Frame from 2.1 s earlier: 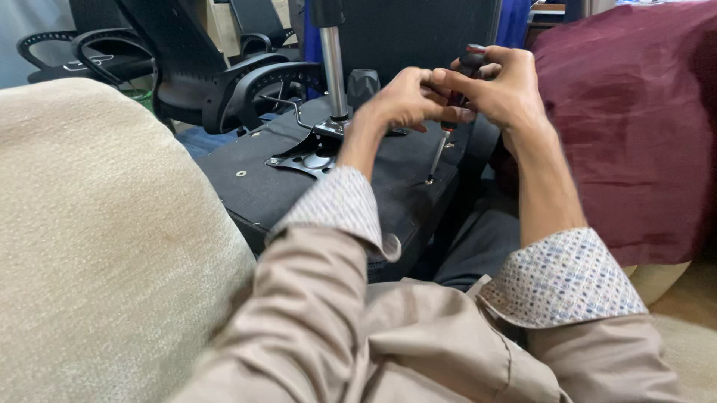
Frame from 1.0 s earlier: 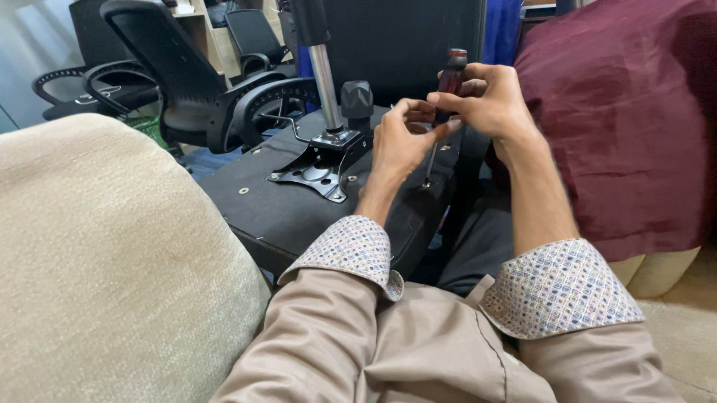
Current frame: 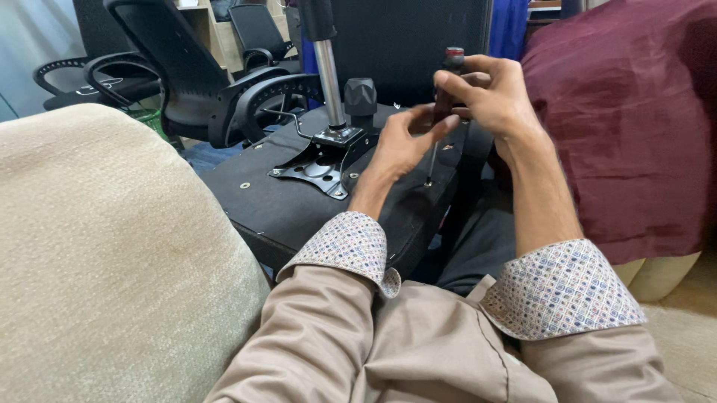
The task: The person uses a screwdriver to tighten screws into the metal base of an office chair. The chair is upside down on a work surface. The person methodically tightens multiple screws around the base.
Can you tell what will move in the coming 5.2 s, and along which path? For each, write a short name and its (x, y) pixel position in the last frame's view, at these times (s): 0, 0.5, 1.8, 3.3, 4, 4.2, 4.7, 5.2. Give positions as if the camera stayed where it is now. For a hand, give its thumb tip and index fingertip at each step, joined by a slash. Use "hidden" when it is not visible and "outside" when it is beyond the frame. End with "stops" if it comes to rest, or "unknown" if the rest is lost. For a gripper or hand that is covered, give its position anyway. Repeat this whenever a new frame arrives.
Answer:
left hand: (454, 122)/(441, 107) (451, 127)/(442, 122) (449, 122)/(443, 118) (444, 119)/(446, 123) (440, 120)/(446, 124) (447, 125)/(432, 118) stops
right hand: (441, 79)/(450, 66) (447, 76)/(445, 64) (436, 82)/(442, 77) (442, 77)/(444, 75) (447, 72)/(448, 57) (434, 89)/(444, 79) (434, 88)/(444, 79) (441, 86)/(453, 73)

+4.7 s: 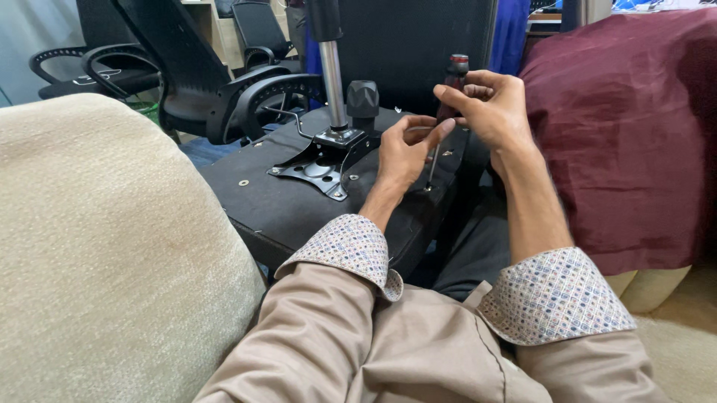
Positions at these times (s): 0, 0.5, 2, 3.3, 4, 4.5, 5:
left hand: (449, 126)/(435, 124) (453, 128)/(440, 122) (455, 128)/(441, 124) (450, 127)/(446, 127) (449, 129)/(449, 129) (447, 129)/(450, 131) (449, 129)/(454, 132)
right hand: (443, 93)/(453, 85) (450, 92)/(462, 80) (444, 89)/(458, 80) (454, 82)/(462, 69) (440, 95)/(451, 90) (440, 91)/(450, 87) (436, 89)/(445, 90)

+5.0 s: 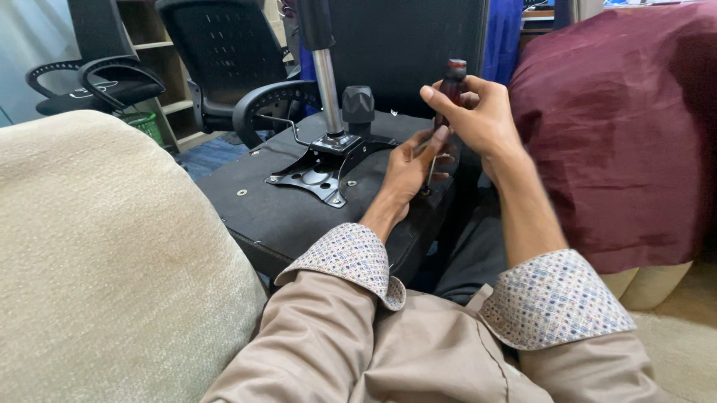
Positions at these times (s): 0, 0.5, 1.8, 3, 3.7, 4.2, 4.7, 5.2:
red and black screwdriver: (440, 124) (440, 117) (450, 122) (460, 126) (458, 126) (454, 127) stops
left hand: (442, 134)/(448, 136) (444, 124)/(437, 121) (460, 131)/(458, 125) (454, 129)/(467, 136) (457, 133)/(456, 132) (459, 135)/(452, 128) (459, 135)/(449, 128) (464, 140)/(446, 130)
right hand: (429, 94)/(438, 95) (427, 86)/(440, 85) (439, 107)/(462, 87) (457, 95)/(455, 91) (458, 97)/(458, 85) (452, 101)/(459, 87) (444, 108)/(458, 92) (445, 112)/(459, 100)

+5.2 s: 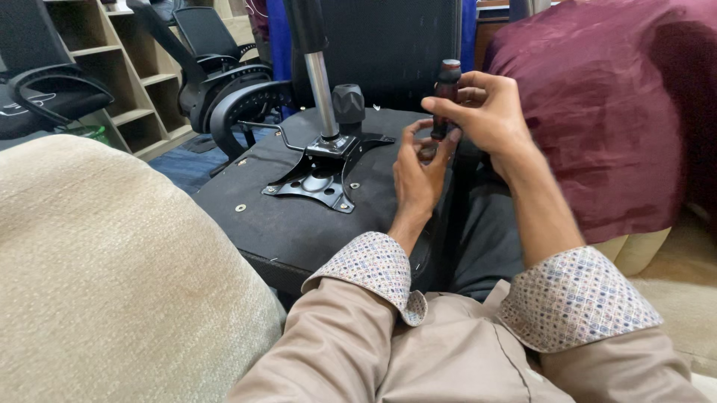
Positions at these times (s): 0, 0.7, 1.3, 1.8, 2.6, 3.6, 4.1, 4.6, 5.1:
left hand: (455, 135)/(432, 126) (444, 130)/(440, 127) stops
right hand: (433, 108)/(445, 94) (437, 95)/(439, 87) (440, 94)/(439, 79) (442, 93)/(442, 78) (432, 97)/(435, 92) (438, 92)/(435, 83) (439, 95)/(442, 81) (443, 96)/(444, 79) (446, 96)/(447, 77)

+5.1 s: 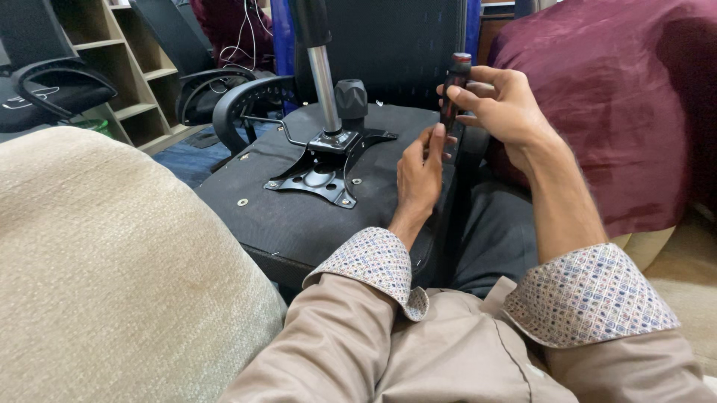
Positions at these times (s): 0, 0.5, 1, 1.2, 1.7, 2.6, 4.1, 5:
right hand: (452, 91)/(453, 72) (452, 86)/(451, 73) (451, 85)/(454, 69) (439, 99)/(468, 79) (442, 100)/(457, 82) (442, 95)/(454, 84) (444, 99)/(454, 89) (446, 102)/(463, 88)

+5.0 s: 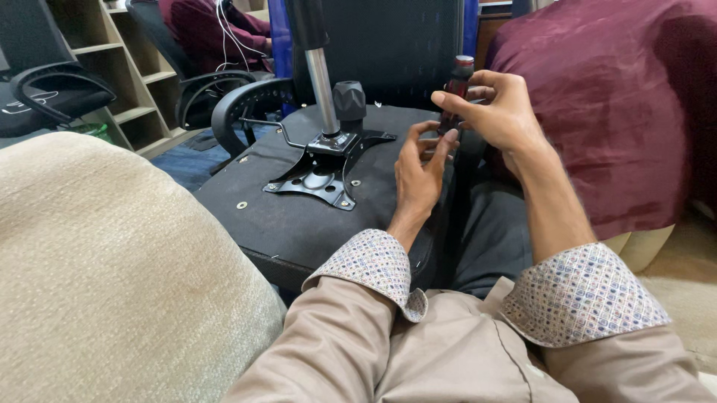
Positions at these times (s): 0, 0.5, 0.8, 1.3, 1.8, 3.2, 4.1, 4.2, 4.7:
red and black screwdriver: (447, 122) (446, 122) (450, 120) (448, 116) (444, 125) (434, 129) (466, 104) (459, 105) (508, 138)
black office chair with metal base plate: (335, 169) (335, 169) (335, 169) (335, 169) (335, 169) (335, 169) (315, 169) stops
left hand: (453, 132)/(441, 125) (452, 133)/(443, 127) (445, 127)/(448, 125) (453, 119)/(442, 107) (454, 136)/(437, 124) (440, 138)/(425, 128) (399, 231)/(405, 176) (399, 230)/(404, 175) (397, 248)/(395, 186)
right hand: (443, 103)/(460, 88) (440, 102)/(459, 83) (455, 82)/(455, 59) (459, 80)/(454, 48) (442, 96)/(462, 62) (456, 132)/(459, 104) (495, 64)/(512, 45) (477, 69)/(495, 42) (513, 72)/(510, 79)

